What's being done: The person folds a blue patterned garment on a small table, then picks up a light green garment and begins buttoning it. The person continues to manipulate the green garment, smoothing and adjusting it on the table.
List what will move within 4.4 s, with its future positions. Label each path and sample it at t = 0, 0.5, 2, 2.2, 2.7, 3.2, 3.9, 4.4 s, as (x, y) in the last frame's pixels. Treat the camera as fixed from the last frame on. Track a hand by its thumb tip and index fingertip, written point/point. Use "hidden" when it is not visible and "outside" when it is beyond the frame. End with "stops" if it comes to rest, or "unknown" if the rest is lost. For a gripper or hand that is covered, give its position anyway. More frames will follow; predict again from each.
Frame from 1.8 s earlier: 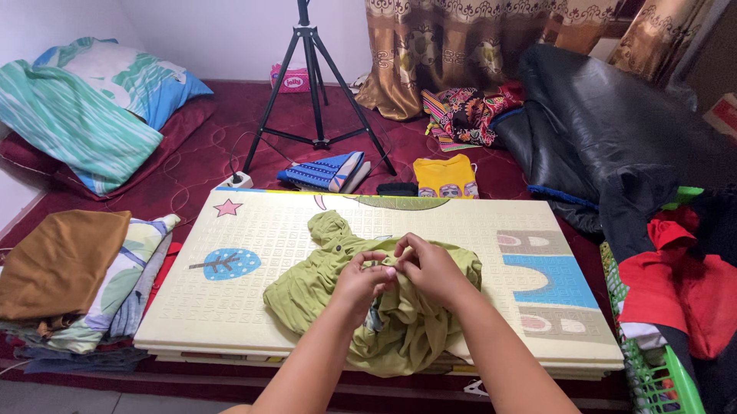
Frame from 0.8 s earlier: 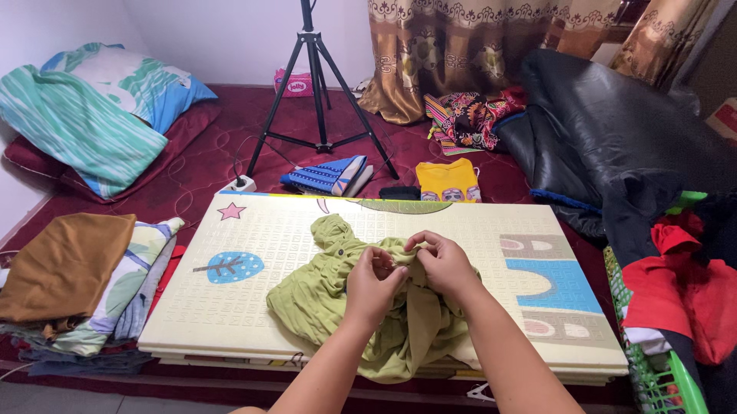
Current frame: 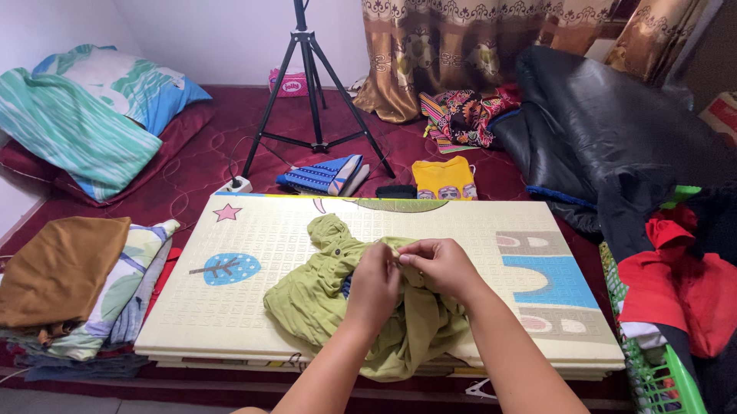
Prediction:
light green button-up shirt: (397, 310) (391, 308) (396, 314) (396, 307) (380, 300) (379, 303) (383, 302) (390, 310)
left hand: (395, 263)/(389, 257) (394, 268)/(391, 272) (411, 277)/(384, 263) (386, 264)/(370, 259) (355, 254)/(355, 252) (359, 255)/(357, 240) (376, 253)/(371, 244) (399, 261)/(389, 254)
right hand: (404, 259)/(398, 254) (402, 257)/(397, 252) (400, 255)/(398, 247) (407, 250)/(404, 240) (435, 228)/(429, 226) (423, 243)/(426, 235) (417, 248)/(419, 248) (401, 255)/(403, 255)

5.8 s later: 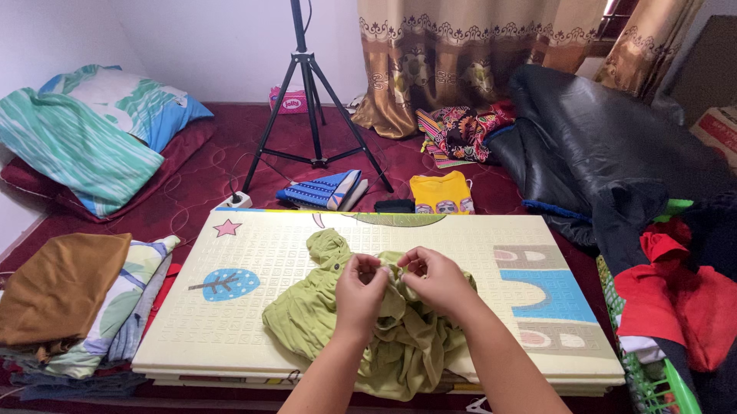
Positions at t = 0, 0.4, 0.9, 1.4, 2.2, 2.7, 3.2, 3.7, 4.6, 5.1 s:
left hand: (385, 270)/(379, 266) (384, 270)/(378, 266) (393, 277)/(384, 268) (388, 275)/(385, 262) (387, 273)/(377, 266) (384, 270)/(370, 268) (369, 303)/(359, 277) (372, 266)/(377, 264) (384, 261)/(383, 267) (392, 262)/(396, 263)
right hand: (401, 276)/(401, 266) (397, 275)/(399, 267) (398, 276)/(393, 269) (401, 269)/(397, 266) (396, 268)/(393, 263) (404, 265)/(404, 272) (421, 244)/(414, 244) (414, 255)/(419, 248) (402, 267)/(412, 252) (408, 266)/(420, 253)

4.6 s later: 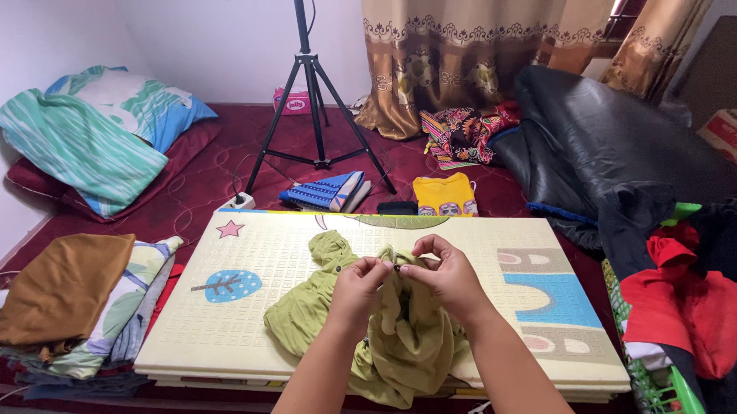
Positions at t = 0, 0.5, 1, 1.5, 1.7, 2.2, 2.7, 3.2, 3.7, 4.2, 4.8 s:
left hand: (388, 264)/(386, 269) (395, 265)/(399, 266) (401, 276)/(394, 279) (402, 280)/(398, 280) (393, 272)/(397, 274) (384, 261)/(392, 263) (369, 269)/(361, 252) (344, 257)/(351, 252) (332, 246)/(354, 245) (334, 247)/(358, 246) (318, 246)/(328, 237)
right hand: (405, 270)/(416, 255) (411, 269)/(424, 257) (404, 269)/(413, 259) (406, 276)/(416, 258) (408, 273)/(418, 258) (411, 271)/(420, 258) (419, 285)/(414, 275) (420, 275)/(418, 255) (421, 280)/(422, 252) (448, 246)/(443, 239) (479, 238)/(483, 230)

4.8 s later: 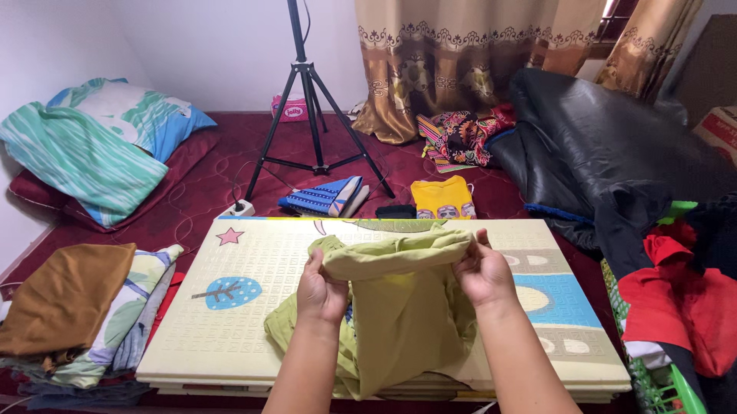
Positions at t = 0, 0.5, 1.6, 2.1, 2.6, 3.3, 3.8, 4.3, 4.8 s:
light green button-up shirt: (389, 310) (391, 317) (395, 312) (392, 302) (396, 305) (393, 304) (379, 302) (384, 294) (393, 296)
left hand: (316, 251)/(326, 242) (364, 255)/(358, 251) (373, 319)/(348, 324) (350, 356)/(330, 351) (388, 299)/(370, 279) (404, 276)/(398, 283) (344, 229)/(367, 230) (316, 257)/(311, 232) (383, 280)/(365, 272)
right hand: (476, 238)/(479, 231) (460, 248)/(465, 240) (448, 258)/(438, 259) (450, 250)/(441, 250) (434, 255)/(423, 258) (478, 236)/(463, 240) (430, 277)/(415, 264) (454, 239)/(449, 235) (469, 226)/(456, 226)

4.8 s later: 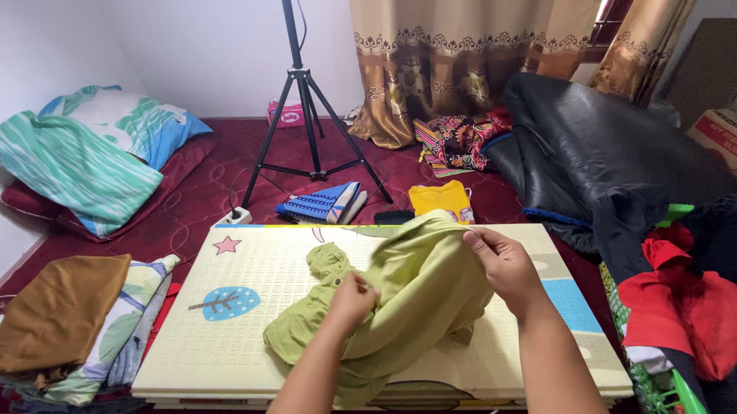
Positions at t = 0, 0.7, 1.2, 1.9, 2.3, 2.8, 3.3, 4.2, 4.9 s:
light green button-up shirt: (391, 305) (406, 265) (391, 294) (398, 322) (384, 319) (395, 318) (399, 319) (436, 313) (438, 319)
left hand: (381, 287)/(363, 279) (324, 247)/(304, 232) (291, 256)/(291, 247) (395, 283)/(388, 285) (362, 276)/(372, 280) (381, 257)/(399, 256) (381, 256)/(399, 255) (347, 252)/(358, 225) (374, 263)/(370, 260)
right hand: (468, 234)/(455, 234) (533, 225)/(536, 209) (516, 244)/(511, 222) (413, 273)/(416, 268) (403, 289)/(393, 288) (424, 256)/(421, 265) (447, 234)/(436, 243) (468, 243)/(470, 224) (430, 259)/(433, 243)

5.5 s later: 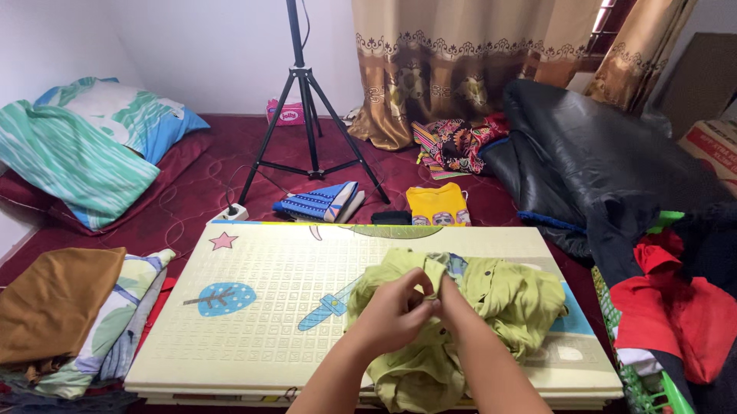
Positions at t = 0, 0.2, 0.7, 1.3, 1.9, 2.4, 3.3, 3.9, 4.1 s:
light green button-up shirt: (455, 316) (451, 310) (442, 316) (418, 316) (425, 324) (425, 325) (409, 316) (403, 310) (389, 289)
left hand: (435, 305)/(430, 298) (439, 304)/(435, 299) (366, 284)/(383, 262) (325, 284)/(314, 261) (374, 263)/(379, 246) (399, 294)/(401, 246) (298, 238)/(278, 223) (415, 336)/(407, 345) (311, 249)/(314, 250)
right hand: (431, 262)/(409, 269) (412, 263)/(401, 257) (441, 268)/(428, 263) (494, 223)/(484, 232) (404, 273)/(405, 258) (404, 263)/(420, 259) (496, 284)/(513, 273) (475, 247)/(469, 238) (500, 232)/(491, 227)

